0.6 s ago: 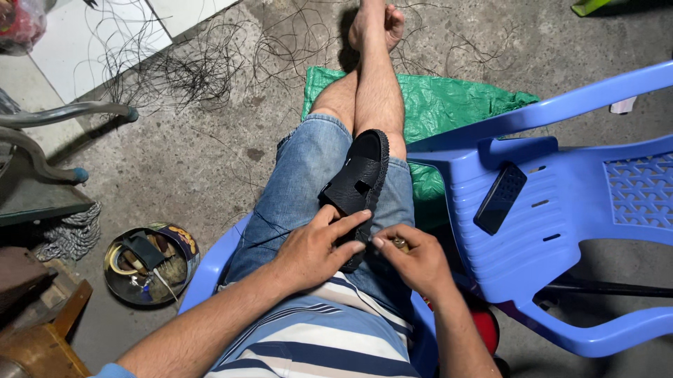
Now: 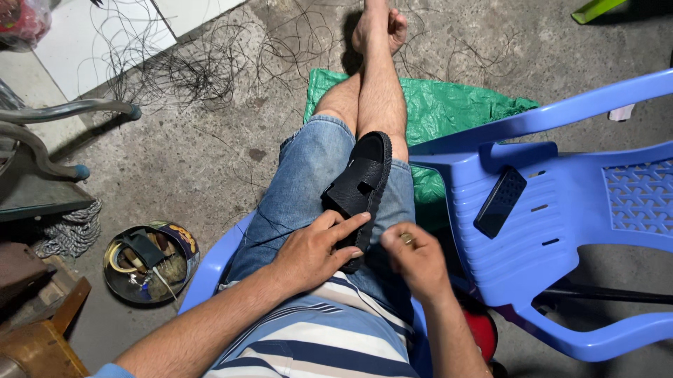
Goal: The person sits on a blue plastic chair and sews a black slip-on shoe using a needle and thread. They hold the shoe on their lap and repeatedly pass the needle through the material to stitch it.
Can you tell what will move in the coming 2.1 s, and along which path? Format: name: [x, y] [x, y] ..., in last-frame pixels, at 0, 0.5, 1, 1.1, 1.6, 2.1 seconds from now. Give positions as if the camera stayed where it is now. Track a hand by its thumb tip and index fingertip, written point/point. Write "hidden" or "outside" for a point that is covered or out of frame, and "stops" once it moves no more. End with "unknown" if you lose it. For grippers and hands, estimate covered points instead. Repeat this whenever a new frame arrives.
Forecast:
sewing awl needle with brass-colored handle: [405, 239] [362, 243] [452, 204] [388, 225] [398, 240] [388, 249]
left hand: [358, 252]/[366, 215] [335, 237]/[333, 216] [328, 241]/[334, 231] [327, 242]/[335, 235] [357, 254]/[352, 224] [357, 260]/[368, 236]
right hand: [385, 238]/[384, 237] [345, 243]/[341, 231] [436, 207]/[445, 188] [376, 231]/[379, 211] [374, 240]/[374, 239] [365, 254]/[370, 249]

